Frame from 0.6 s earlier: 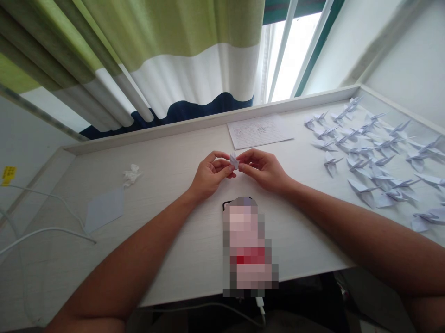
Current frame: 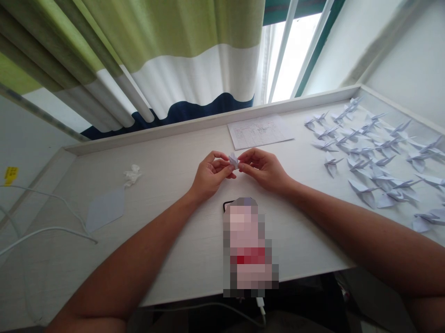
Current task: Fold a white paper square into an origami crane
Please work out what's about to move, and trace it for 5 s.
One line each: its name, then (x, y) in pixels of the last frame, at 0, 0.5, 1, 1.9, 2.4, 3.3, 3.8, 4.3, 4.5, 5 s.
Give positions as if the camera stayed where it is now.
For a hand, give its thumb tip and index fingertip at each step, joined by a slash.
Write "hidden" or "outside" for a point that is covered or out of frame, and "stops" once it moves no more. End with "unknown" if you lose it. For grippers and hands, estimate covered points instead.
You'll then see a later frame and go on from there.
white origami crane: (234, 161) (235, 164) (236, 164) (235, 163) (236, 161) (238, 169) (239, 171) (234, 163) stops
left hand: (238, 167)/(227, 162) (238, 168)/(232, 164) (239, 168)/(232, 167) (239, 168)/(235, 159) (239, 168)/(233, 163) (245, 174)/(240, 172) (246, 173)/(243, 176) (240, 166)/(235, 169) (240, 167)/(234, 159) (238, 167)/(231, 159)
right hand: (236, 166)/(239, 163) (236, 168)/(237, 161) (236, 170)/(240, 170) (235, 166)/(235, 164) (237, 167)/(240, 161) (236, 167)/(238, 169) (236, 169)/(241, 173) (233, 170)/(236, 168) (234, 173)/(236, 172) (238, 167)/(237, 168)

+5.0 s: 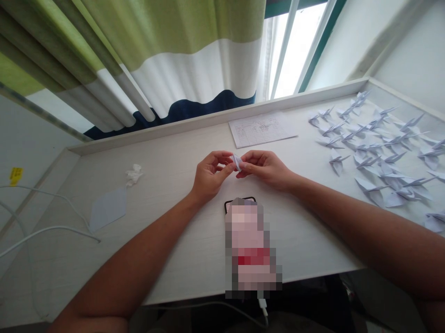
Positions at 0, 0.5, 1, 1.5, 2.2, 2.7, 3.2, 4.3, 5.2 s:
left hand: (239, 166)/(232, 157) (240, 167)/(231, 162) (242, 171)/(231, 164) (241, 171)/(232, 162) (234, 168)/(229, 166) (233, 167)/(234, 162) (233, 166)/(233, 166) stops
right hand: (239, 166)/(238, 166) (239, 167)/(239, 167) (240, 169)/(239, 170) (240, 169)/(239, 169) (236, 173)/(240, 170) stops

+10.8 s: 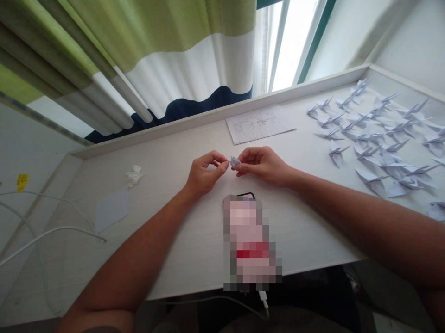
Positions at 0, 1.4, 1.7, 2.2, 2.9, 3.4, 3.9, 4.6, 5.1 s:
left hand: (229, 164)/(228, 166) (243, 168)/(236, 172) (239, 164)/(233, 167) (236, 161)/(237, 167) (238, 164)/(236, 164) (233, 162)/(227, 163) (233, 167)/(235, 159) (232, 161)/(235, 156) (235, 162)/(236, 160)
right hand: (233, 169)/(238, 167) (237, 163)/(230, 161) (235, 168)/(231, 172) (237, 164)/(235, 169) (232, 166)/(235, 165) (234, 160)/(235, 162) (238, 150)/(234, 162) (240, 154)/(238, 159) (232, 166)/(235, 173)

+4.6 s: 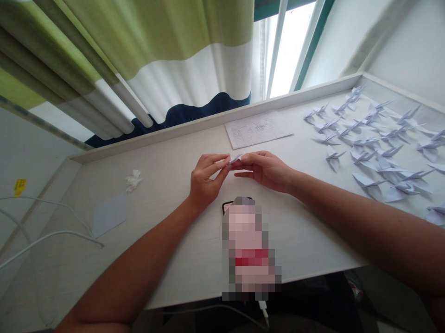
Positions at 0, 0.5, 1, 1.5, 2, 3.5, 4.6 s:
white origami crane: (236, 160) (237, 162) (234, 164) (232, 164) (234, 165) (224, 159) (229, 171)
left hand: (231, 166)/(234, 161) (234, 167)/(236, 165) (234, 163)/(233, 160) (235, 164)/(232, 167) (238, 166)/(233, 169) (224, 159)/(216, 152) (229, 171)/(223, 163)
right hand: (239, 159)/(237, 164) (231, 171)/(234, 178) (232, 163)/(233, 169) (232, 169)/(232, 172) (232, 167)/(236, 172) (239, 158)/(234, 155) (234, 169)/(231, 171)

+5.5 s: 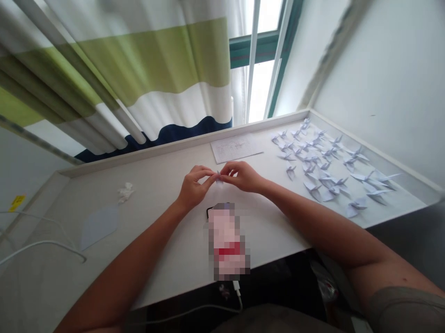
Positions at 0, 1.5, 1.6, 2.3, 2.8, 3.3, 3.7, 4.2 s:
white paper square: (99, 227) (99, 227) (99, 227) (98, 238) (111, 224) (143, 193) (203, 159) (217, 169)
left hand: (219, 175)/(219, 177) (110, 225)/(107, 214) (100, 240)/(93, 229) (89, 247)/(101, 243) (104, 242)/(106, 242) (108, 238)/(116, 219) (191, 167)/(188, 168) (212, 170)/(211, 172)
right hand: (216, 178)/(222, 180) (140, 222)/(131, 217) (112, 235)/(104, 228) (105, 230)/(114, 229) (121, 224)/(125, 223) (149, 187)/(151, 190) (210, 166)/(216, 167) (223, 165)/(222, 169)

